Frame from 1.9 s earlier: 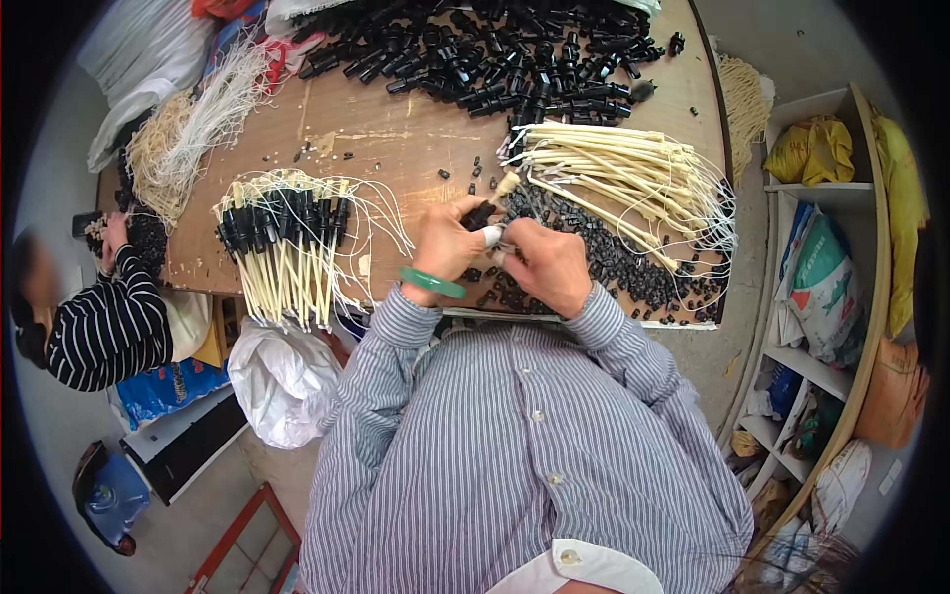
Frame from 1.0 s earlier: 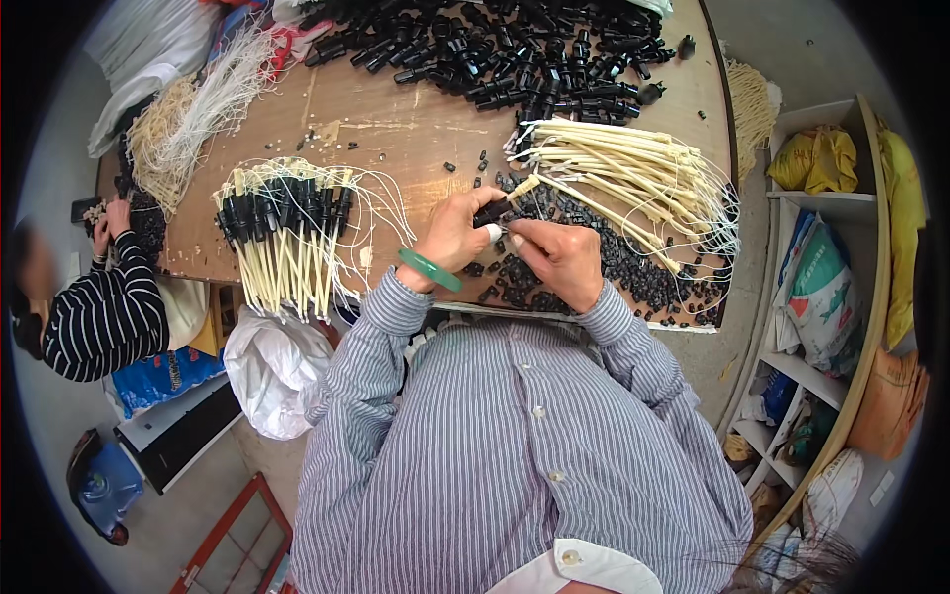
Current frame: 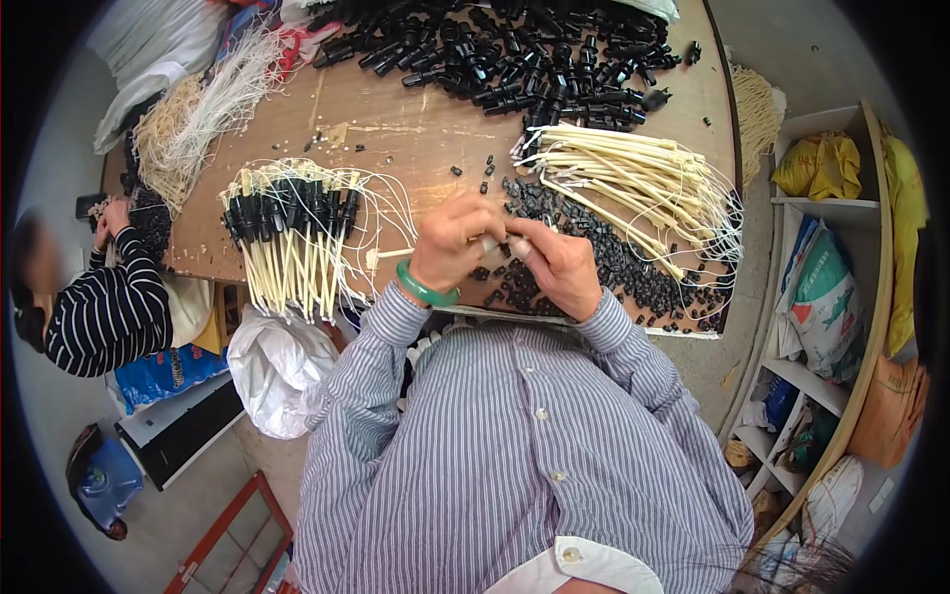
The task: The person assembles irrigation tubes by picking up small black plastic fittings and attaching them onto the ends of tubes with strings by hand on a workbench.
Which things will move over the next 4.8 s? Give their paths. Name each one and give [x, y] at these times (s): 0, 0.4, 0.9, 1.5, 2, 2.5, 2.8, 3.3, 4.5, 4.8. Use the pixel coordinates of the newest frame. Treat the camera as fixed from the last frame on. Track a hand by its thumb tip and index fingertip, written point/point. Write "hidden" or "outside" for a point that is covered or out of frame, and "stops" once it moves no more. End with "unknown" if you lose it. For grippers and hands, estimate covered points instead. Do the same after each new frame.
cream tube with string: [445, 247] [485, 234] [466, 225] [466, 222] [446, 226] [445, 223] [444, 225] [464, 309] [480, 227] [421, 199]
black plastic fitting: [502, 239] [522, 233] [515, 227] [508, 222] [507, 227] [508, 226] [504, 225] [482, 311] [469, 236] [411, 205]
left hand: [490, 239]/[498, 230] [458, 172]/[471, 144] [509, 228]/[527, 206] [496, 222]/[498, 213] [504, 225]/[499, 216] [501, 226]/[512, 205] [497, 224]/[509, 205] [495, 226]/[506, 205] [477, 247]/[483, 209] [438, 217]/[441, 193]
right hand: [510, 249]/[511, 232] [542, 226]/[537, 222] [532, 224]/[528, 215] [524, 234]/[522, 219] [526, 235]/[524, 220] [519, 231]/[522, 219] [519, 234]/[520, 221] [562, 211]/[553, 198] [546, 243]/[557, 242] [648, 221]/[634, 231]

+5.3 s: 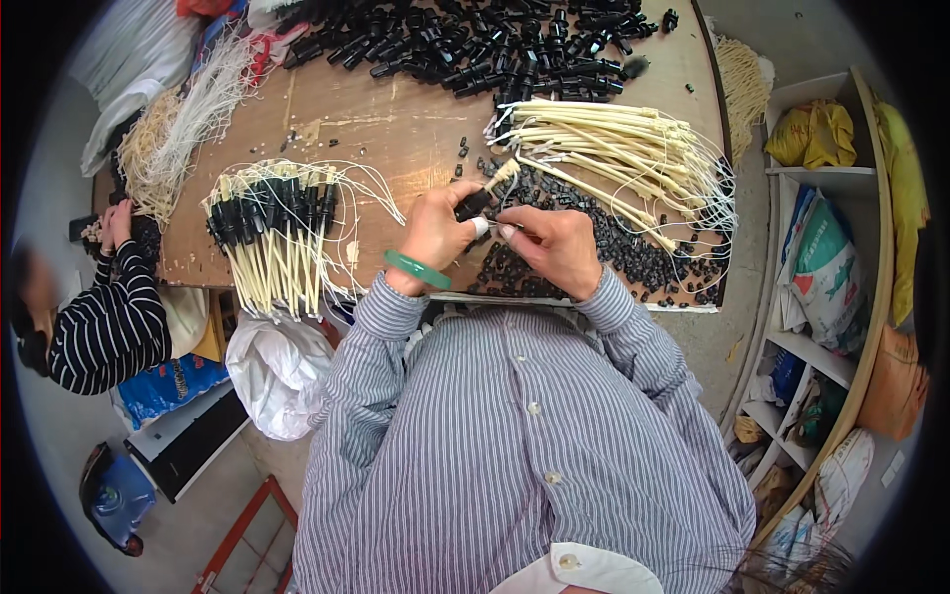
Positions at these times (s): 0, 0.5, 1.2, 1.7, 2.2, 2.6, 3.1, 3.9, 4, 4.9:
cream tube with string: [490, 186] [483, 214] [451, 252] [456, 234] [458, 219] [459, 222] [406, 239] hidden hidden hidden
black plastic fitting: [472, 203] [475, 222] [477, 247] [498, 223] [493, 217] [500, 218] [474, 237] hidden hidden hidden
cream tube with string: hidden hidden hidden hidden hidden hidden [577, 189] [587, 192] [585, 197] [552, 202]
black plastic fitting: hidden hidden hidden hidden hidden hidden hidden [421, 78] [427, 106] [466, 193]
left hand: [478, 216]/[484, 193] [461, 231]/[484, 201] [476, 237]/[485, 229] [485, 210]/[494, 186] [487, 210]/[490, 196] [488, 227]/[502, 199] [471, 230]/[483, 204] [424, 96]/[438, 70] [422, 114]/[434, 93] [478, 189]/[485, 180]
right hand: [509, 231]/[508, 214] [507, 223]/[507, 217] [494, 241]/[489, 230] [519, 214]/[513, 209] [505, 212]/[508, 204] [532, 203]/[520, 199] [497, 227]/[500, 211] [601, 202]/[604, 194] [602, 205]/[603, 201] [561, 205]/[556, 158]

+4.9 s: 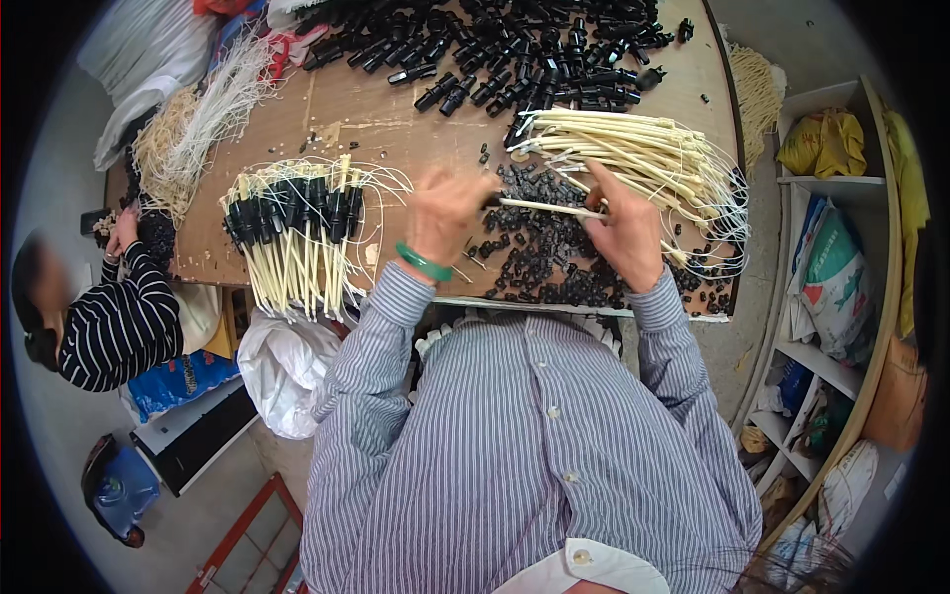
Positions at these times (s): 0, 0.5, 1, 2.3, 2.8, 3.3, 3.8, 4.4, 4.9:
cream tube with string: [572, 211] [507, 177] [502, 210] [491, 225] [488, 228] [488, 227] [435, 208] hidden hidden
black plastic fitting: [487, 199] [493, 195] [493, 216] [522, 220] [517, 219] [510, 219] [440, 204] hidden hidden
cream tube with string: hidden [618, 212] [618, 212] [618, 212] [618, 212] [618, 212] [618, 212] [607, 204] [554, 192]
black plastic fitting: hidden [438, 91] [438, 91] [438, 91] [438, 91] [438, 91] [438, 91] [431, 91] [458, 165]
left hand: [498, 195]/[506, 187] [503, 207]/[504, 194] [479, 227]/[501, 199] [509, 203]/[512, 189] [510, 217]/[515, 201] [508, 235]/[524, 205] [433, 204]/[435, 189] [434, 113]/[442, 93] [457, 176]/[466, 153]
right hand: [579, 213]/[576, 167] [519, 240]/[526, 222] [530, 221]/[530, 215] [535, 209]/[534, 209] [526, 216]/[526, 213] [547, 227]/[535, 210] [518, 218]/[521, 200] [620, 208]/[620, 204] [562, 205]/[556, 187]

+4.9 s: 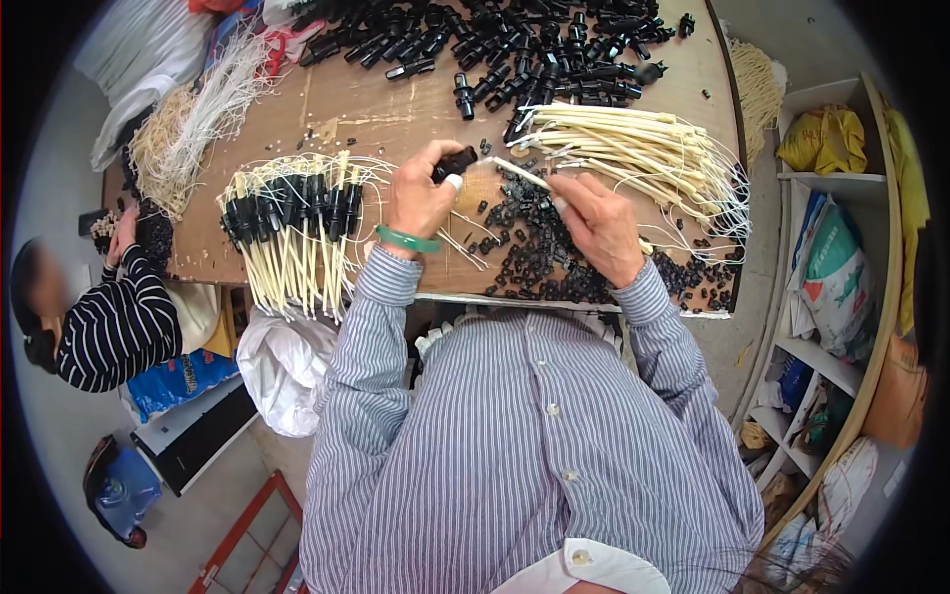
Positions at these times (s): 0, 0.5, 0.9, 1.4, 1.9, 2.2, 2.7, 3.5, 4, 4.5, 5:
cream tube with string: [552, 189] [540, 217] [510, 176] [501, 205] [480, 218] [477, 221] [478, 237] [483, 244] [493, 221] [486, 232] [460, 234]
black plastic fitting: [454, 162] [521, 211] [495, 192] [494, 211] [496, 218] [504, 223] [507, 233] [511, 237] [518, 216] [512, 226] [498, 224]
left hand: [454, 173]/[463, 149] [525, 208]/[535, 198] [500, 201]/[499, 188] [479, 223]/[499, 195] [497, 226]/[510, 196] [490, 220]/[488, 212] [491, 220]/[498, 211] [500, 217]/[509, 192] [504, 220]/[515, 204] [489, 210]/[488, 193] [493, 232]/[504, 204]
right hand: [560, 201]/[554, 183] [564, 211]/[570, 195] [517, 237]/[520, 218] [530, 217]/[527, 209] [519, 229]/[518, 219] [522, 225]/[525, 214] [524, 228]/[522, 222] [537, 218]/[532, 216] [531, 214]/[533, 204] [525, 226]/[525, 212] [526, 234]/[527, 216]

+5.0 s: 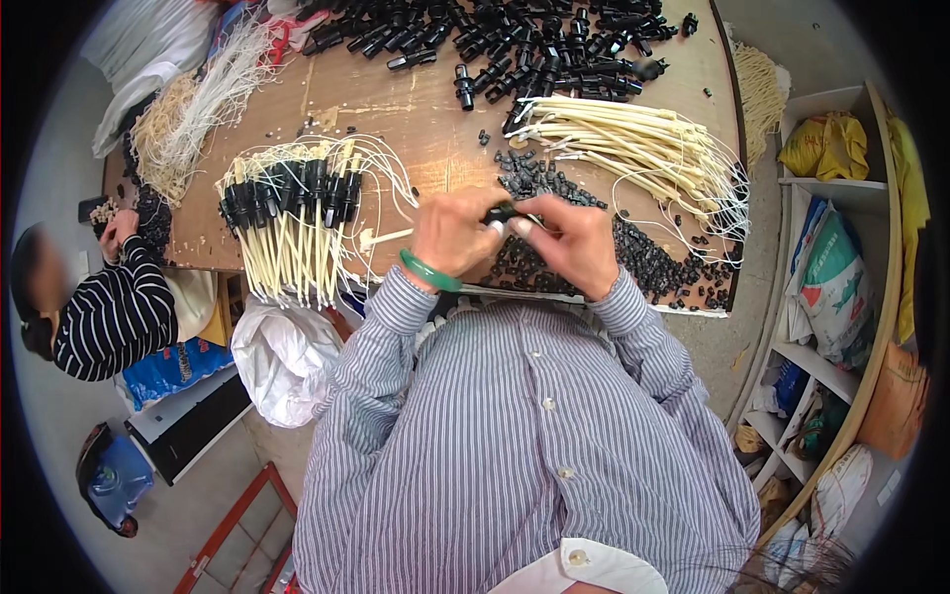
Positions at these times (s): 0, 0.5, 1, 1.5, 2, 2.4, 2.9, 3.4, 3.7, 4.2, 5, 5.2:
cream tube with string: [460, 223] [286, 211] hidden hidden hidden hidden hidden hidden hidden hidden hidden hidden
black plastic fitting: [499, 214] [288, 185] hidden hidden hidden hidden hidden hidden hidden hidden hidden hidden
cream tube with string: hidden hidden [621, 173] [552, 175] [537, 197] [481, 216] [502, 175] [464, 216] [466, 220] [486, 223] [470, 208] [470, 216]
black plastic fitting: [465, 88] [465, 88] [461, 94] [464, 153] [461, 167] [542, 204] [485, 190] [502, 207] [504, 215] [519, 218] [518, 199] [515, 209]
left hand: [493, 222]/[505, 194] [326, 189]/[313, 168] [452, 106]/[475, 87] [459, 166]/[468, 139] [457, 169]/[476, 152] [529, 211]/[554, 194] [499, 209]/[503, 187] [486, 220]/[508, 191] [493, 220]/[513, 192] [488, 150]/[487, 132] [512, 194]/[514, 178] [505, 198]/[509, 174]
right hand: [527, 225]/[528, 208] [496, 218]/[499, 202] [644, 173]/[647, 167] [581, 190]/[583, 187] [564, 214]/[567, 210] [572, 201]/[570, 189] [519, 222]/[521, 210] [529, 210]/[528, 202] [518, 222]/[520, 209] [540, 208]/[539, 204] [528, 197]/[526, 195] [532, 197]/[528, 196]

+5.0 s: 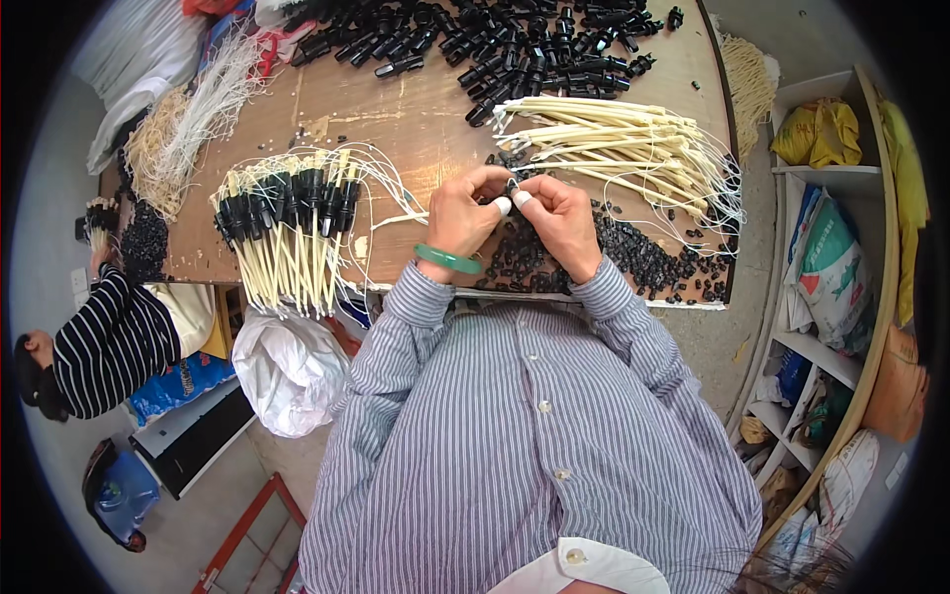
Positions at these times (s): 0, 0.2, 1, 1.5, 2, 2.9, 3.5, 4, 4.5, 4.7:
cream tube with string: [460, 211] [460, 220] [441, 228] [431, 230] [421, 240] hidden hidden hidden hidden hidden
black plastic fitting: [508, 200] [504, 211] [472, 212] [466, 213] [455, 220] hidden hidden hidden hidden hidden
cream tube with string: hidden hidden hidden hidden hidden [583, 162] [529, 156] [528, 192] [561, 205] [495, 208]
black plastic fitting: hidden hidden hidden hidden hidden [473, 119] [442, 147] [460, 169] [479, 188] [521, 206]
left hand: [502, 195]/[503, 179] [495, 200]/[498, 176] [475, 223]/[483, 198] [463, 220]/[472, 195] [456, 222]/[450, 205] [454, 137]/[470, 107] [441, 154]/[441, 132] [453, 174]/[471, 151] [484, 182]/[497, 172] [519, 211]/[526, 189]
right hand: [517, 197]/[515, 196] [521, 197]/[517, 197] [507, 221]/[493, 202] [505, 226]/[480, 204] [497, 226]/[471, 210] [541, 189]/[543, 170] [562, 177]/[563, 163] [565, 215]/[555, 195] [573, 210]/[568, 170] [560, 203]/[556, 182]

